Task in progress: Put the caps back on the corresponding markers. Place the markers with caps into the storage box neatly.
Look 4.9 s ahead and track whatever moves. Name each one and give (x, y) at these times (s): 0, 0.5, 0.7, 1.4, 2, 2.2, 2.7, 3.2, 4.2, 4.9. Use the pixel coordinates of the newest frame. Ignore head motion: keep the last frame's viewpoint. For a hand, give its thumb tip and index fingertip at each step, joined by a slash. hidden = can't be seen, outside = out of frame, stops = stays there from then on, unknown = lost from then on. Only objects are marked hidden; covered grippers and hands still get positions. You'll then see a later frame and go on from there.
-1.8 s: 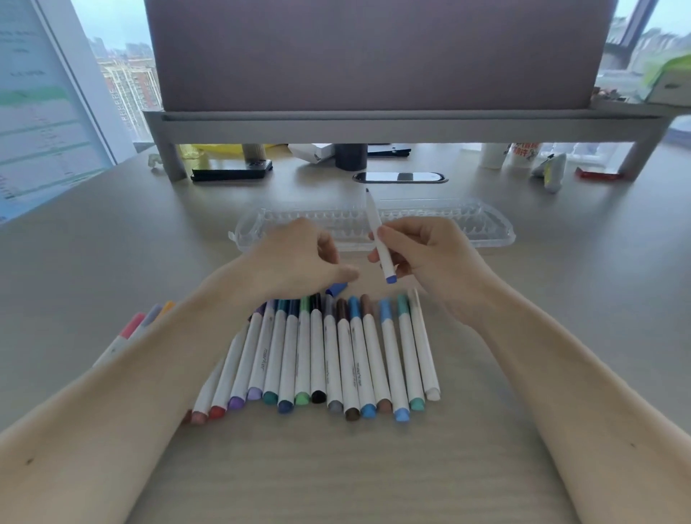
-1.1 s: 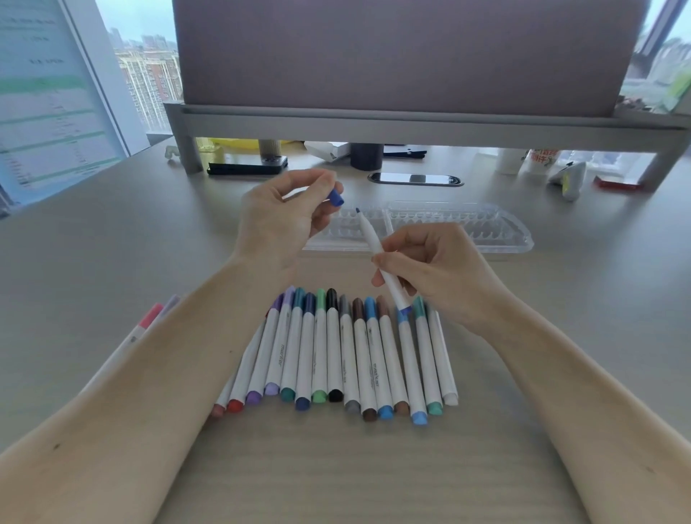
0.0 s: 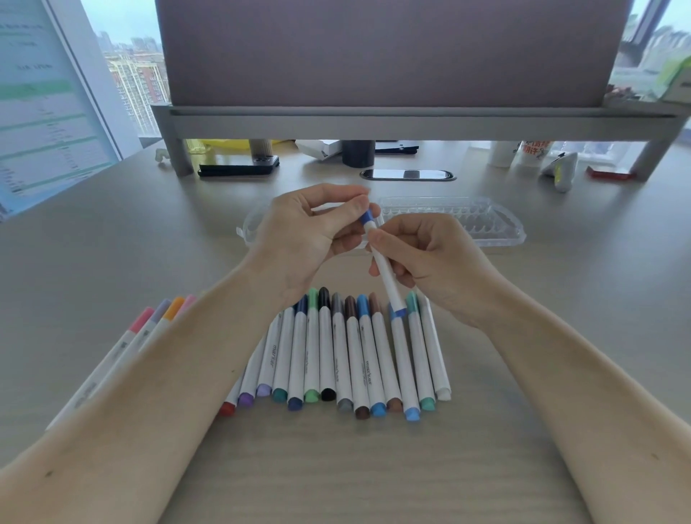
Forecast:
white marker with dark blue end: (384, 268) (387, 274) (428, 289) (429, 300) (432, 313) (437, 310) (457, 350) stops
dark blue marker cap: (366, 217) (375, 216) (412, 239) (416, 267) (421, 301) (427, 299) stops
clear plastic storage box: (383, 220) (383, 220) (383, 220) (383, 220) (383, 220) (383, 220) (379, 223) (350, 250) (351, 257) (351, 257)
red-capped marker: (234, 391) (234, 391) (234, 391) (234, 391) (234, 391) (234, 391) (234, 391) (234, 391) (234, 391) (238, 350)
coral pink-capped marker: (104, 366) (104, 366) (115, 355) (145, 326) (164, 309) (180, 302) (162, 350) stops
light pink-capped marker: (186, 305) hidden hidden hidden (204, 298) (218, 293) (203, 347) stops
ochre-capped marker: hidden hidden (192, 370) (192, 370) (221, 363) (234, 358) (241, 344) stops
orange-capped marker: (167, 318) (167, 318) (171, 315) (183, 306) (191, 300) (207, 295) (189, 348) stops
golden yellow-capped marker: hidden hidden hidden (117, 414) (203, 300) (221, 295) (216, 343) stops
lemon yellow-capped marker: hidden hidden (177, 376) (177, 376) (211, 354) (223, 349) (228, 343) stops
lavender-capped marker: (135, 342) (135, 342) (137, 338) (144, 324) (151, 312) (168, 306) (181, 346) stops
left hand: (360, 205)/(364, 195) (370, 212)/(376, 202) (346, 253)/(351, 214) (197, 449)/(238, 320) (246, 423)/(282, 317) (259, 419)/(294, 313) (277, 243)/(293, 244) (189, 266)/(230, 277) (239, 325)/(259, 242) (191, 246)/(196, 257)
right hand: (372, 231)/(367, 254) (375, 236)/(369, 262) (409, 257)/(415, 285) (388, 452)/(367, 305) (358, 419)/(324, 324) (368, 403)/(333, 322) (385, 249)/(383, 239) (383, 261)/(377, 270) (279, 300)/(278, 265) (257, 314)/(275, 316)

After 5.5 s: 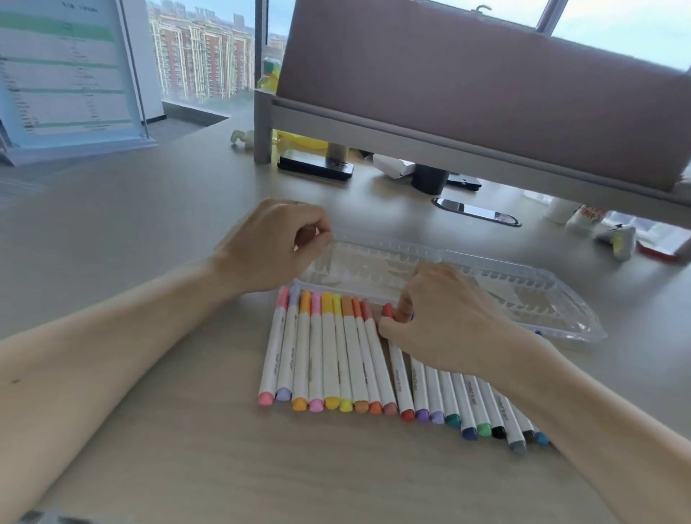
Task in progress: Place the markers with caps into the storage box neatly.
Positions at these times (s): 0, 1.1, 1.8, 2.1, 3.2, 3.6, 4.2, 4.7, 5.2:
red-capped marker: (397, 362) (326, 250) (320, 255) stops
dusty red-capped marker: (378, 357) (378, 357) (378, 357) (378, 357) (379, 301) (352, 245) (331, 257) stops
left hand: (327, 235)/(325, 245) (315, 228)/(319, 225) (329, 259)/(330, 230) (331, 262)/(334, 234) (328, 265)/(331, 233) (331, 264)/(331, 234) (338, 269)/(337, 237) (340, 271)/(338, 242) (344, 264)/(345, 237)
right hand: (379, 312)/(407, 328) (318, 237)/(325, 247) (315, 250)/(324, 250) (316, 255)/(324, 254) (362, 260)/(370, 282) (334, 230)/(340, 244) (323, 245)/(338, 261) (329, 258)/(338, 269) (349, 318)/(372, 333)

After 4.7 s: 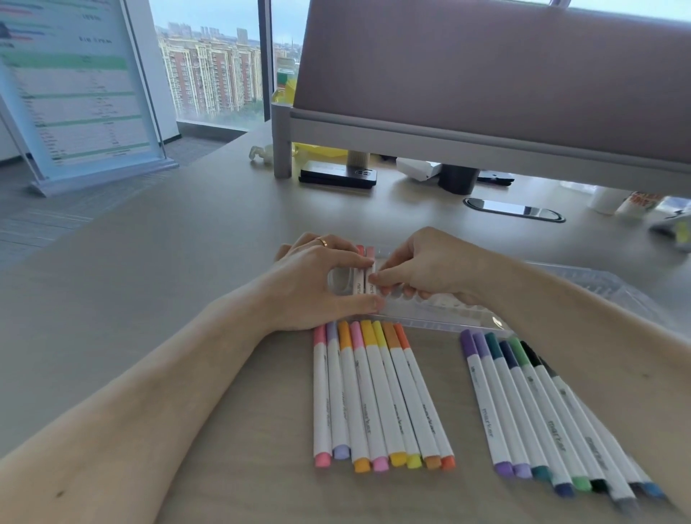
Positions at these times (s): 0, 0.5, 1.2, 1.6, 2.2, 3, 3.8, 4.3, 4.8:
red-orange-capped marker: (423, 395) (423, 395) (430, 328) (387, 279) stops
coral pink-capped marker: (321, 394) (321, 394) (321, 394) (321, 394) (321, 394) (321, 394) (312, 388) (397, 261) (396, 275)
left hand: (384, 296)/(376, 260) (386, 286)/(382, 254) (382, 282)/(378, 250) (381, 263)/(381, 246) (389, 278)/(385, 253) (386, 280)/(387, 255) (356, 255)/(368, 249) (355, 249)/(372, 250) (377, 253)/(382, 248)
right hand: (369, 279)/(379, 291) (403, 351)/(428, 366) (403, 293)/(417, 314) (378, 253)/(387, 269) (379, 285)/(387, 289) (375, 271)/(388, 277) (301, 328)/(339, 317) (395, 238)/(388, 252) (375, 253)/(402, 276)

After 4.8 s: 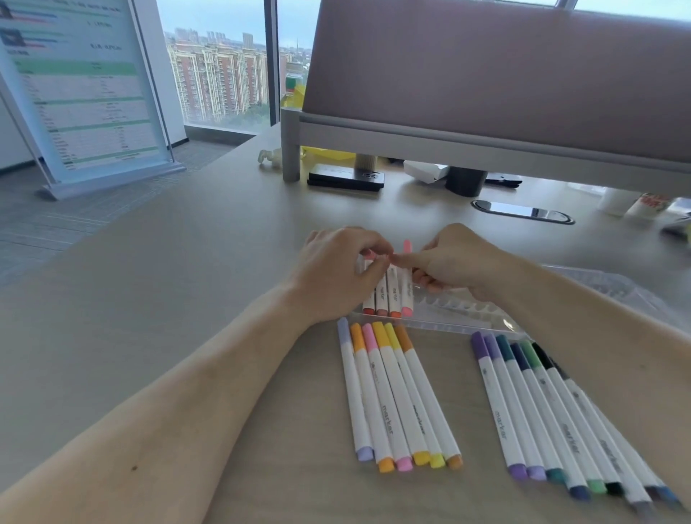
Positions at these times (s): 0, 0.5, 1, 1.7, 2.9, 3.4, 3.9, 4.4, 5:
coral pink-capped marker: (407, 278) (407, 286) (408, 287) (418, 287) stops
light pink-capped marker: (385, 398) (385, 398) (385, 398) (391, 394) (418, 286) stops
ochre-capped marker: (428, 397) (428, 397) (428, 397) (428, 397) (428, 397) (428, 397) (428, 397) (463, 397) (456, 341)
left hand: (387, 256)/(392, 250) (419, 283)/(408, 253) (404, 273)/(408, 262) (363, 261)/(392, 256) (402, 275)/(402, 254) (430, 287)/(417, 253) (425, 287)/(418, 262) (400, 259)/(405, 257) (400, 261)/(406, 259)
right hand: (386, 256)/(412, 279) (405, 279)/(411, 290) (395, 273)/(406, 279) (370, 344)/(406, 347) (408, 263)/(423, 272) (418, 287)/(423, 280) (417, 286)/(424, 280) (420, 350)/(446, 356) (432, 305)/(433, 318)

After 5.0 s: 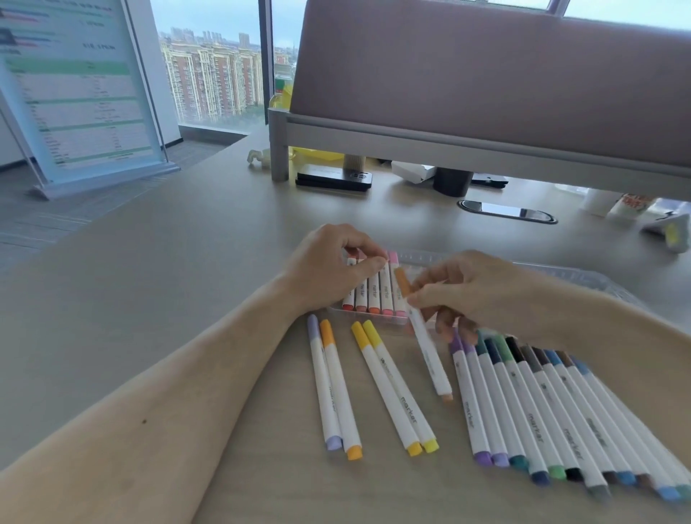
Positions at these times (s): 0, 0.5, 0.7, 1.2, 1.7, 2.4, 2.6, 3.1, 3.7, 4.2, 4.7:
ochre-capped marker: (423, 334) (416, 272) (410, 279) (412, 277) (420, 274) (408, 282) stops
orange-capped marker: (340, 389) (340, 389) (340, 389) (340, 389) (340, 389) (340, 389) (340, 389) (340, 389) (350, 384) (418, 279) (423, 283)
left hand: (380, 259)/(386, 257) (383, 263)/(393, 255) (386, 264)/(394, 251) (385, 265)/(391, 252) (385, 266)/(392, 253) (387, 264)/(395, 253) (399, 273)/(401, 254) (418, 289)/(409, 259) (375, 270)/(389, 261) (374, 264)/(389, 262) (382, 264)/(393, 259)
right hand: (407, 301)/(409, 313) (398, 252)/(418, 273) (393, 259)/(415, 284) (403, 273)/(411, 291) (418, 270)/(412, 283) (410, 277)/(405, 283) (409, 281)/(406, 285) (408, 291)/(413, 287) (325, 335)/(358, 344) (416, 249)/(408, 264) (418, 265)/(417, 273)

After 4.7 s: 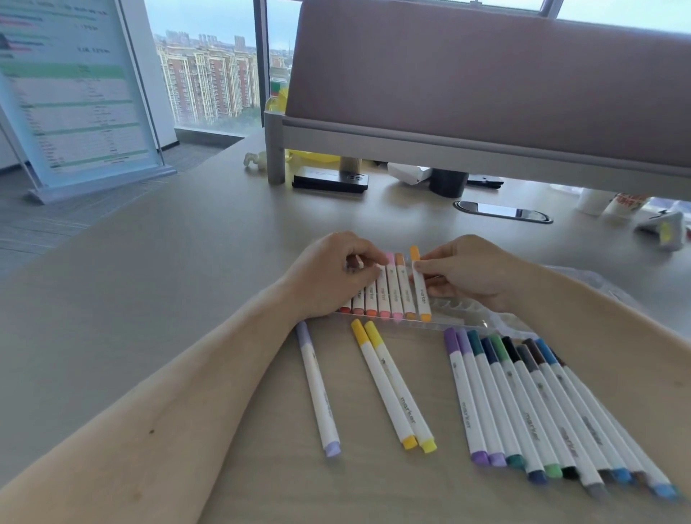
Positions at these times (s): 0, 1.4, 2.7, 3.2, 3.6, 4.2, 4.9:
golden yellow-capped marker: (382, 384) (382, 384) (437, 270) (425, 288) (426, 290) (426, 281) (426, 281)
lemon yellow-capped marker: (398, 386) (398, 386) (398, 386) (398, 386) (398, 386) (398, 386) (452, 268)
left hand: (378, 266)/(389, 260) (403, 281)/(423, 266) (417, 284)/(410, 256) (415, 273)/(408, 249) (437, 293)/(416, 253) (419, 279)/(416, 252) (425, 281)/(413, 254)
right hand: (414, 267)/(413, 275) (366, 312)/(390, 322) (437, 259)/(421, 258) (417, 276)/(423, 270) (419, 284)/(424, 273) (393, 310)/(427, 324) (442, 260)/(447, 274)

